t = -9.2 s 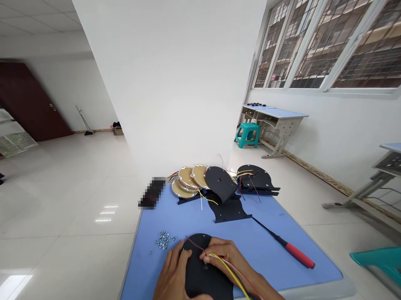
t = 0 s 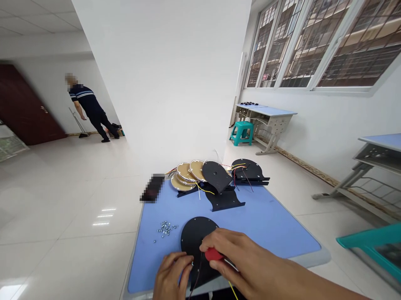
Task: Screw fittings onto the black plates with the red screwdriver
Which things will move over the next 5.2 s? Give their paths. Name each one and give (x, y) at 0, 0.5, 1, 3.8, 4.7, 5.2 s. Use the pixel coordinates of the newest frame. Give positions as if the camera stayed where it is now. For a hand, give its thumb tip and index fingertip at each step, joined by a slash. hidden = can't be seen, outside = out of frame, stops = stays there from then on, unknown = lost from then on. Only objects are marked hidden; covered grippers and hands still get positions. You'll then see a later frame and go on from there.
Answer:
black plate with wires: (200, 246) (199, 238) (200, 238) (197, 229) (201, 230) (202, 229)
red-handled screwdriver: (212, 254) (196, 252) (187, 250) hidden hidden hidden
left hand: (189, 267)/(195, 261) (194, 265)/(201, 268) (177, 279)/(194, 259) (205, 270)/(202, 257) (211, 271)/(204, 246) (214, 270)/(209, 238)
right hand: (217, 260)/(203, 260) (199, 259)/(193, 259) (189, 257)/(182, 251) (189, 259)/(192, 249) (194, 264)/(195, 253) (197, 259)/(194, 250)

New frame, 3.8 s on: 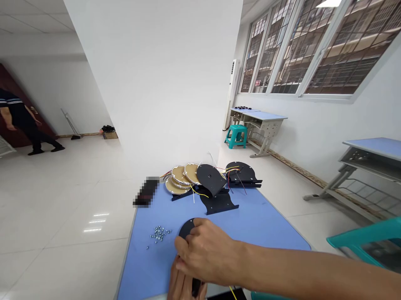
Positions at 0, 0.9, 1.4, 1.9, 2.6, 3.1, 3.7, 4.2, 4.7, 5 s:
black plate with wires: (191, 233) (195, 235) (196, 233) (198, 234) (199, 232) (199, 232) stops
left hand: (199, 276)/(196, 262) (205, 277)/(198, 251) (208, 276)/(203, 242) (210, 271)/(203, 248) (194, 273)/(201, 253) (200, 270)/(202, 250) (218, 285)/(206, 244) (211, 270)/(206, 243) stops
right hand: (182, 266)/(185, 255) (187, 271)/(188, 259) (190, 266)/(187, 256) (189, 266)/(187, 260) (192, 259)/(181, 251) (191, 271)/(180, 258) (197, 260)/(195, 258) (209, 262)/(207, 263) (195, 257)/(196, 253) (196, 256)/(197, 252)

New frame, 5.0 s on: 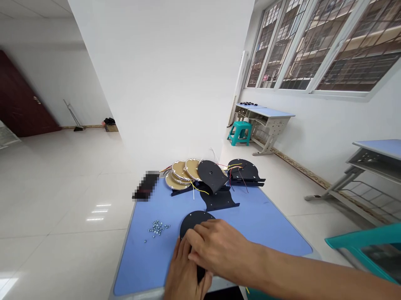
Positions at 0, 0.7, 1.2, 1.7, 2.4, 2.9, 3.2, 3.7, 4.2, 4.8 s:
black plate with wires: (197, 232) (200, 228) (201, 240) (202, 239) (201, 240) (203, 240) (204, 240) (203, 240) stops
red-handled screwdriver: hidden (186, 263) (213, 238) (229, 251) (225, 243) (238, 246) (232, 249) (228, 249) (226, 242) (219, 243)
left hand: (208, 266)/(206, 238) (206, 267)/(206, 250) (205, 266)/(202, 242) (201, 267)/(194, 238) (192, 269)/(197, 241) (194, 266)/(203, 246) (194, 266)/(203, 253) (195, 264)/(203, 252) (195, 266)/(204, 251) (194, 272)/(206, 269)
right hand: (193, 254)/(194, 250) (184, 267)/(183, 259) (210, 244)/(203, 238) (205, 262)/(206, 265) (211, 255)/(209, 257) (224, 257)/(219, 261) (218, 263)/(213, 264) (214, 262)/(209, 264) (212, 259)/(208, 263) (212, 259)/(206, 261)

